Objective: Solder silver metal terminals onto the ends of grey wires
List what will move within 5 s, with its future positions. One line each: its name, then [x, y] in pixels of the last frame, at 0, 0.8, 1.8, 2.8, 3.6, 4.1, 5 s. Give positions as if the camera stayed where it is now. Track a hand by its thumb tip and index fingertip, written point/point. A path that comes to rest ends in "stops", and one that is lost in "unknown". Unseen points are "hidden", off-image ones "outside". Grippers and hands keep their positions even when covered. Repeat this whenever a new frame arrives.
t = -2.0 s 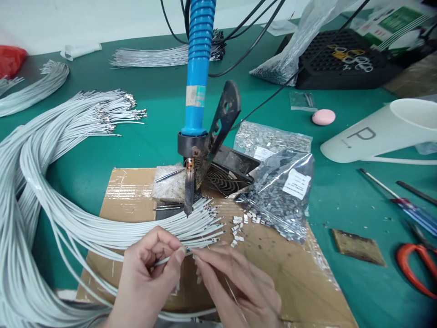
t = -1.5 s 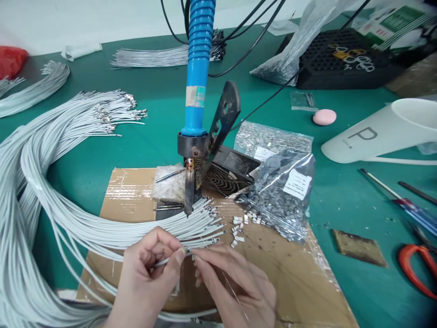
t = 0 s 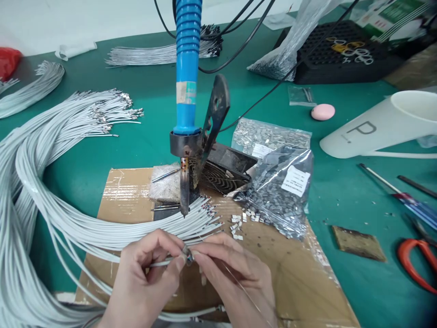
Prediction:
thin silver solder wire: [246, 292] [217, 237] [233, 270] stops
grey wire: [89, 273] [91, 270] [91, 263] [91, 264] [89, 266] stops
silver metal terminal: [189, 256] [188, 235] [187, 218] stops
left hand: [189, 259]/[180, 265] [182, 237]/[177, 245] [181, 220]/[178, 227] [181, 218]/[176, 225] [180, 220]/[176, 226] stops
right hand: [193, 254]/[185, 248] [220, 243]/[216, 261] [205, 231]/[207, 248] [205, 228]/[209, 246] [202, 231]/[206, 246] [202, 229]/[206, 246] [200, 228]/[204, 243]

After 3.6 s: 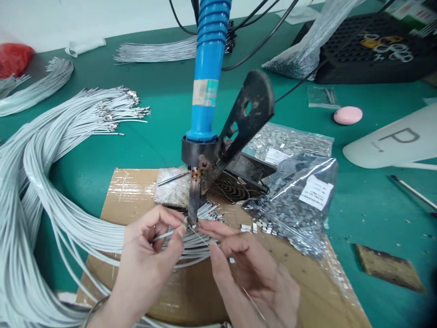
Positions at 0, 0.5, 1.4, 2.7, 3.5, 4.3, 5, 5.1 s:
thin silver solder wire: [244, 291] [244, 290] [244, 290] [240, 286] [242, 289] [245, 285] [343, 280] [343, 283]
grey wire: [89, 275] [88, 276] [86, 275] [87, 275] [89, 276] [86, 279] [89, 261] [89, 262]
silver metal terminal: [192, 227] [193, 227] [193, 228] [193, 228] [194, 228] [194, 234] [206, 270] [206, 280]
left hand: [185, 228]/[181, 235] [186, 228]/[182, 236] [186, 230]/[183, 239] [182, 227]/[179, 238] [188, 231]/[181, 238] [185, 234]/[183, 247] [144, 279]/[155, 277] [142, 283]/[154, 283]
right hand: [209, 243]/[214, 261] [210, 240]/[214, 261] [208, 240]/[212, 258] [207, 240]/[208, 257] [207, 239]/[207, 256] [218, 240]/[221, 255] [369, 261]/[307, 251] [366, 261]/[306, 253]

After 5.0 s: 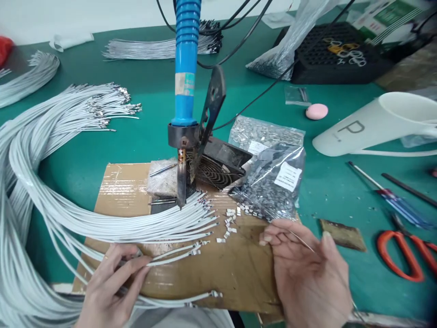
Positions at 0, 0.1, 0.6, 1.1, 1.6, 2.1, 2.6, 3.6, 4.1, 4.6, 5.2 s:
thin silver solder wire: [304, 242] [304, 245] [300, 246] [292, 243] [293, 244] [291, 244] [257, 274] [247, 291] [239, 293] [235, 282] [239, 283]
grey wire: [85, 250] [85, 251] [81, 254] [54, 276] hidden hidden hidden hidden hidden hidden hidden
grey wire: hidden hidden hidden hidden hidden [86, 241] [108, 258] [99, 258] [96, 261] [96, 258] [97, 257]
silver metal terminal: [197, 251] [196, 260] [195, 282] hidden hidden hidden hidden hidden hidden hidden hidden
silver metal terminal: [221, 241] [221, 241] [221, 241] [221, 241] [221, 241] [221, 241] [221, 240] [201, 254] [191, 254] [189, 256] [191, 264]
left hand: [139, 264]/[150, 260] [138, 268]/[149, 266] [137, 279]/[144, 283] [110, 307]/[119, 309] [128, 259]/[125, 243] [131, 253]/[144, 255] [176, 294]/[175, 305] [185, 252]/[184, 268] [184, 251]/[175, 264] [187, 254]/[175, 266] [186, 257]/[174, 276]
right hand: [322, 225]/[279, 224] [320, 225]/[278, 226] [316, 228]/[273, 228] [302, 226]/[267, 228] [303, 226]/[266, 228] [300, 228]/[261, 229] [222, 241]/[219, 237] [202, 256]/[196, 255] [191, 257]/[185, 253] [189, 256]/[184, 255] [187, 267]/[189, 271]

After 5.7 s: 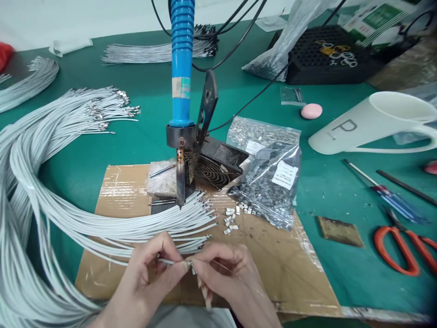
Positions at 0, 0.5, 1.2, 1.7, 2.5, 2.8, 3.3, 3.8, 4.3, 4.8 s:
thin silver solder wire: [236, 277] [235, 280] [223, 282] [229, 274] [226, 277] [226, 279] [230, 276] [237, 272] [234, 274] [214, 236]
silver metal terminal: [190, 262] [189, 261] [182, 244] [185, 243] [186, 242] [186, 241] [188, 241] [189, 244] [188, 244] [190, 233]
left hand: [184, 255]/[174, 272] [186, 247]/[172, 264] [183, 235]/[175, 246] [185, 243]/[178, 249] [183, 239]/[177, 247] [182, 238]/[176, 246] [183, 239]/[177, 245] [186, 248]/[181, 251] [183, 245]/[179, 251] [182, 236]/[178, 243]
right hand: [186, 260]/[189, 273] [184, 256]/[187, 268] [191, 245]/[179, 245] [193, 238]/[185, 238] [193, 242]/[184, 243] [197, 246]/[187, 243] [199, 242]/[194, 241] [193, 239]/[187, 237] [194, 241]/[185, 237] [220, 229]/[206, 228]

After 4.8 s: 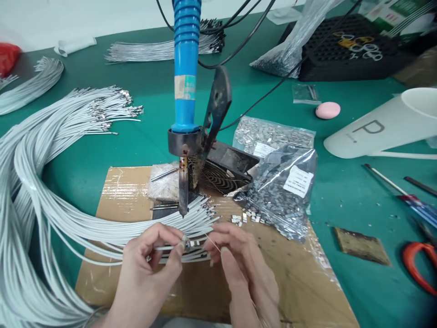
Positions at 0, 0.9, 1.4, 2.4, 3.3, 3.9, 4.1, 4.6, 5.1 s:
thin silver solder wire: [218, 249] [231, 271] [234, 264] stops
grey wire: [96, 262] [97, 253] [97, 248] [96, 247] [96, 248] stops
silver metal terminal: [193, 243] [186, 221] stops
left hand: [184, 246]/[179, 254] [177, 227]/[175, 232] [179, 219]/[175, 223] stops
right hand: [226, 241]/[211, 239] [206, 233]/[207, 254] [206, 226]/[209, 246] [203, 229]/[208, 246] [204, 228]/[206, 247] [203, 228]/[205, 247] stops

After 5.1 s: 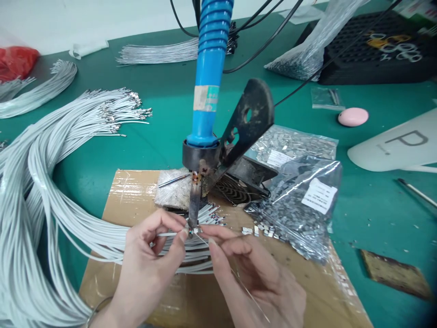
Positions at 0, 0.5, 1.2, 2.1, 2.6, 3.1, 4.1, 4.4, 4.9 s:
thin silver solder wire: [247, 292] [246, 290] [246, 290] [243, 290] [243, 290] [243, 292] [329, 285] [321, 317] outside
grey wire: [99, 260] [99, 261] [99, 260] [99, 261] [99, 261] [98, 263] [95, 287] stops
grey wire: hidden hidden hidden hidden hidden hidden [113, 261] [111, 265] [112, 280]
silver metal terminal: [195, 231] [195, 231] [195, 232] [195, 231] [194, 232] [194, 232] [213, 316] stops
left hand: [186, 231]/[184, 238] [187, 232]/[185, 240] [184, 233]/[184, 241] [185, 232]/[185, 241] [185, 232]/[184, 241] [187, 231]/[184, 239] [168, 281]/[182, 274] [157, 274]/[173, 272] [204, 300]/[204, 316]
right hand: [210, 242]/[214, 262] [208, 240]/[212, 261] [209, 242]/[213, 263] [207, 242]/[209, 259] [208, 241]/[209, 255] [207, 243]/[209, 263] [334, 261]/[285, 259] [265, 260]/[257, 258] [251, 257]/[247, 264]

